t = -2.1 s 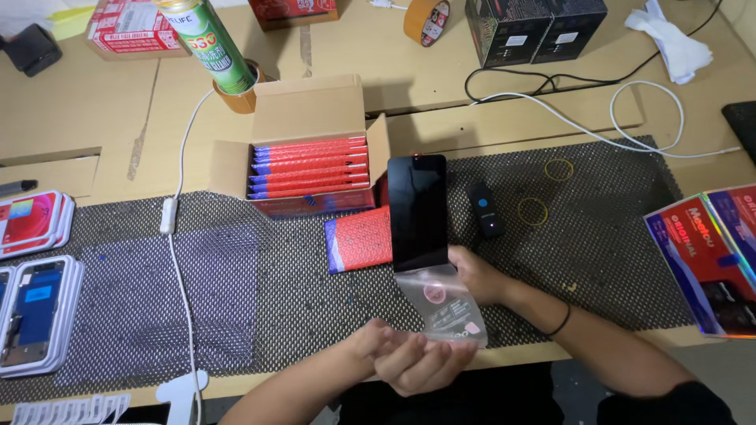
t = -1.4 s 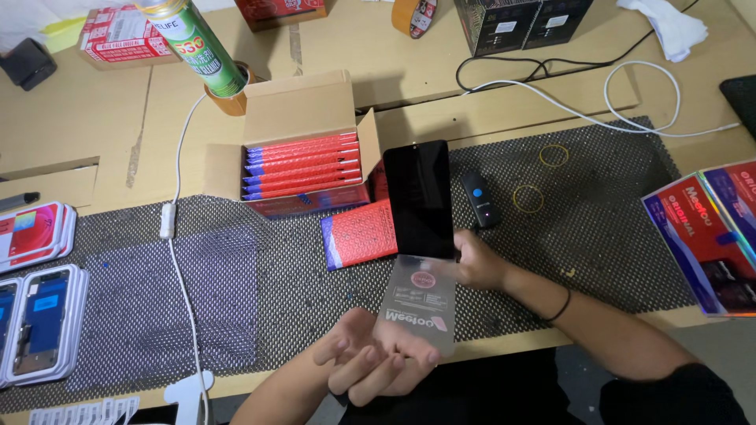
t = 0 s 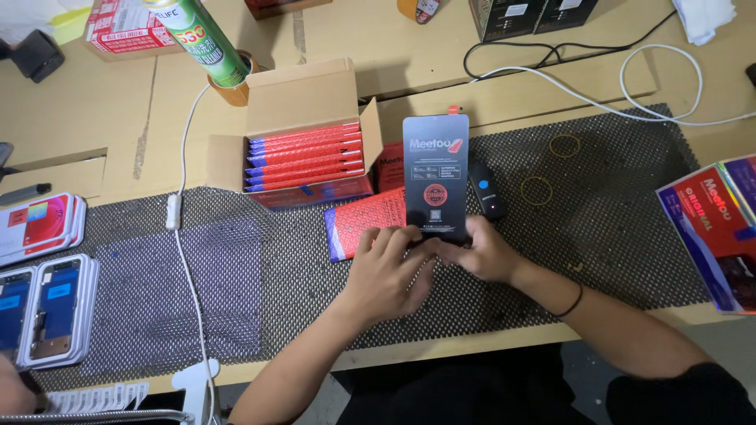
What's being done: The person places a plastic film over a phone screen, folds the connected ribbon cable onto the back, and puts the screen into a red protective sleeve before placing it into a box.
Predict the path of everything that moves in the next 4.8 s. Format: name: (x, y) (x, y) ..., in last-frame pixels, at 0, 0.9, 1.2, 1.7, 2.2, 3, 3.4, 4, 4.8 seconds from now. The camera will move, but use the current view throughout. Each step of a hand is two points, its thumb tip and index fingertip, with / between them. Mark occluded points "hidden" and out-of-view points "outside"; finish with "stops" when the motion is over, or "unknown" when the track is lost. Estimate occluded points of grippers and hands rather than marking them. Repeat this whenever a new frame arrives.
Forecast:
phone screen with ribbon cable: (436, 179) (403, 229) (400, 241) (417, 204) (426, 216) (391, 194) (389, 195) (382, 192) (394, 178)
clear printed plastic film: (436, 177) (403, 227) (400, 240) (417, 203) hidden hidden hidden hidden hidden
left hand: (428, 264)/(436, 245) (390, 250)/(401, 218) (382, 243)/(388, 207) (400, 231)/(375, 189) (457, 287)/(411, 200) (385, 219)/(388, 190) (369, 214)/(377, 187) (383, 217)/(374, 188) (399, 219)/(400, 198)
right hand: (430, 248)/(436, 256) (422, 282)/(403, 276) (422, 289)/(416, 293) (428, 271)/(416, 262) (434, 252)/(446, 241) (431, 254)/(426, 217) (427, 252)/(418, 233) (441, 259)/(427, 261) (428, 252)/(440, 197)

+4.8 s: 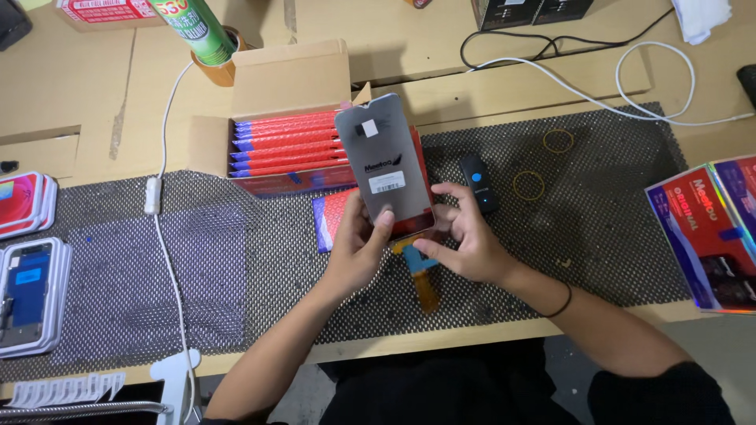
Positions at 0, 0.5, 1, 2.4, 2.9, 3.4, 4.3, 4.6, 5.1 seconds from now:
phone screen with ribbon cable: (384, 168) (372, 165) (369, 163) (405, 179) (390, 169) (397, 175) (352, 148) (342, 142) (354, 150)
left hand: (388, 210)/(389, 188) (379, 207)/(379, 188) (376, 204)/(376, 187) (406, 227)/(400, 202) (385, 214)/(389, 191) (398, 218)/(397, 191) (357, 194)/(351, 161) (344, 187)/(334, 152) (359, 193)/(347, 159)
right hand: (416, 245)/(430, 188) (419, 243)/(415, 231) (420, 244)/(413, 230) (398, 263)/(402, 244) (415, 243)/(401, 236) (412, 246)/(407, 236) (401, 280)/(420, 262) (398, 306)/(426, 298) (407, 313)/(403, 314)

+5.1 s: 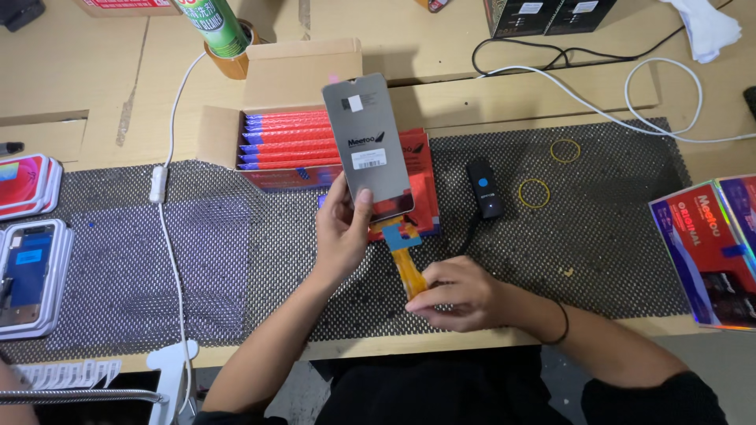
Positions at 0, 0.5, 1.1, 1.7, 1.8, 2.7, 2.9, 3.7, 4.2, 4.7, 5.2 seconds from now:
phone screen with ribbon cable: (367, 148) (384, 157) (387, 158) (361, 149) (352, 146) (363, 154) (362, 154) (378, 160) (390, 164) (386, 164) (382, 161)
black handheld barcode scanner: (486, 189) (486, 189) (486, 189) (486, 189) (486, 189) (482, 187) (476, 204) (459, 222) (477, 263) (471, 271) (471, 271)
left hand: (369, 191)/(358, 156) (382, 201)/(375, 168) (386, 200)/(379, 167) (355, 194)/(359, 169) (345, 192)/(349, 169) (350, 193)/(356, 171) (350, 193)/(355, 170) (371, 199)/(371, 177) (383, 200)/(381, 178) (377, 197)/(377, 178) (375, 193)/(375, 175)
right hand: (412, 312)/(408, 313) (428, 311)/(418, 311) (436, 303)/(418, 309) (428, 307)/(409, 313) (425, 306)/(405, 310) (482, 205)/(486, 185) (469, 206)/(470, 182) (452, 221)/(448, 208) (454, 275)/(478, 267) (449, 281)/(469, 275) (450, 280)/(471, 276)

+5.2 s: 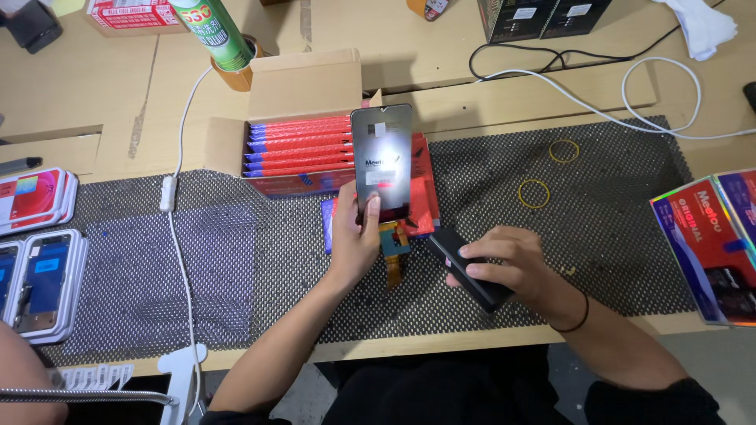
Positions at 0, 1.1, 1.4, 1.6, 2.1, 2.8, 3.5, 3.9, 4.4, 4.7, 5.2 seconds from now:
phone screen with ribbon cable: (382, 164) (385, 167) (391, 169) (393, 171) (408, 179) (489, 171) (476, 169) stops
red protective sleeve: (332, 224) (332, 224) (332, 224) (332, 224) (332, 224) (332, 224) (387, 226) (382, 215) (380, 219) (379, 219) (377, 214)
black handheld barcode scanner: (470, 269) (463, 272) (447, 216) (467, 191) (471, 195) (482, 201) stops
left hand: (376, 196)/(375, 178) (379, 199)/(377, 179) (381, 201)/(380, 180) (383, 202)/(382, 181) (389, 211)/(394, 191) (385, 206)/(381, 174) (419, 267)/(396, 216) (422, 249)/(386, 177) (422, 252)/(390, 180) (422, 251)/(388, 180) (422, 246)/(381, 175)
right hand: (450, 278)/(469, 273) (458, 282)/(463, 274) (445, 226)/(446, 215) (470, 196)/(470, 190) (469, 192)/(467, 158) (527, 159)/(547, 127) (513, 162)/(534, 135) (516, 162)/(538, 134) (507, 164)/(535, 130) stops

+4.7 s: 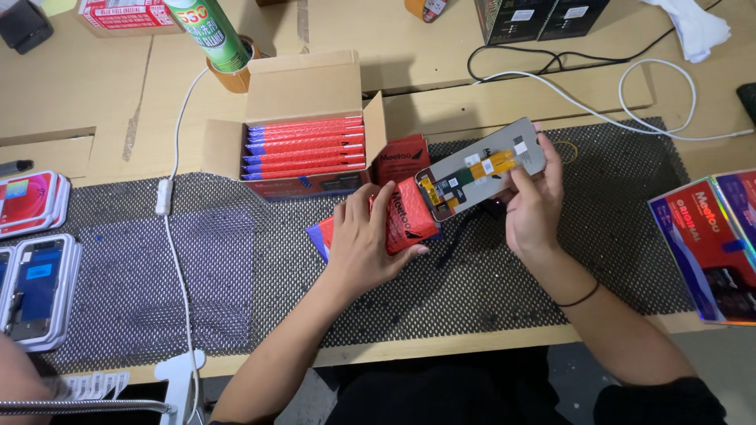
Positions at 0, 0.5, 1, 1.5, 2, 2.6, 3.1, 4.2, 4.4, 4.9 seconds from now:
phone screen with ribbon cable: (481, 169) (477, 172) (454, 186) hidden hidden hidden hidden hidden hidden hidden
red protective sleeve: (384, 223) (383, 218) (385, 219) (389, 223) (401, 216) (294, 195) (302, 143) (306, 102) (314, 95) (325, 123)
left hand: (425, 254)/(391, 183) (425, 249)/(383, 178) (428, 249)/(392, 184) (427, 253)/(399, 190) (412, 230)/(394, 179) (290, 199)/(274, 197) (265, 167)/(275, 142) (265, 112)/(278, 97) (278, 100)/(288, 89) (301, 145)/(308, 145)
right hand: (517, 167)/(544, 133) (512, 169)/(540, 136) (471, 194)/(490, 157) (427, 244)/(425, 204) (442, 223)/(438, 199) (472, 203)/(473, 175) (472, 205)/(466, 182) (471, 203)/(463, 191) (473, 202)/(462, 194) (473, 202)/(462, 199)

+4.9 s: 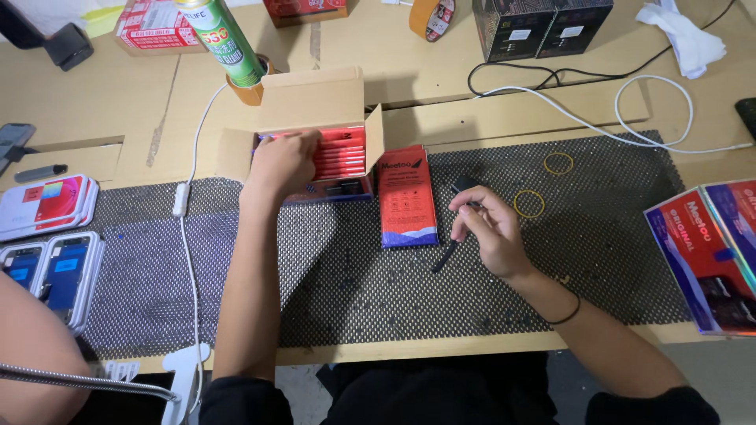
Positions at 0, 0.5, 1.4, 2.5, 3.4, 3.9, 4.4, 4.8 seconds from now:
red protective sleeve: (328, 133) (309, 131) stops
red protective sleeve: (406, 196) (406, 196) (415, 222) (403, 229) (371, 229) (332, 239) stops
phone screen with printed film: hidden hidden hidden hidden (460, 237) (405, 209) (397, 228) (383, 246)
left hand: (306, 154)/(312, 153) (386, 202)/(372, 206) (374, 209)/(381, 205) (408, 258)/(414, 200) (427, 263)/(433, 219) (393, 225)/(395, 217) (389, 213)/(388, 188) (372, 199)/(375, 194)
right hand: (465, 208)/(455, 206) (489, 198)/(474, 196) (462, 205)/(461, 187) (438, 234)/(429, 229) (480, 190)/(477, 198) (416, 259)/(413, 250) (403, 286)/(407, 290) (403, 299)/(406, 304)

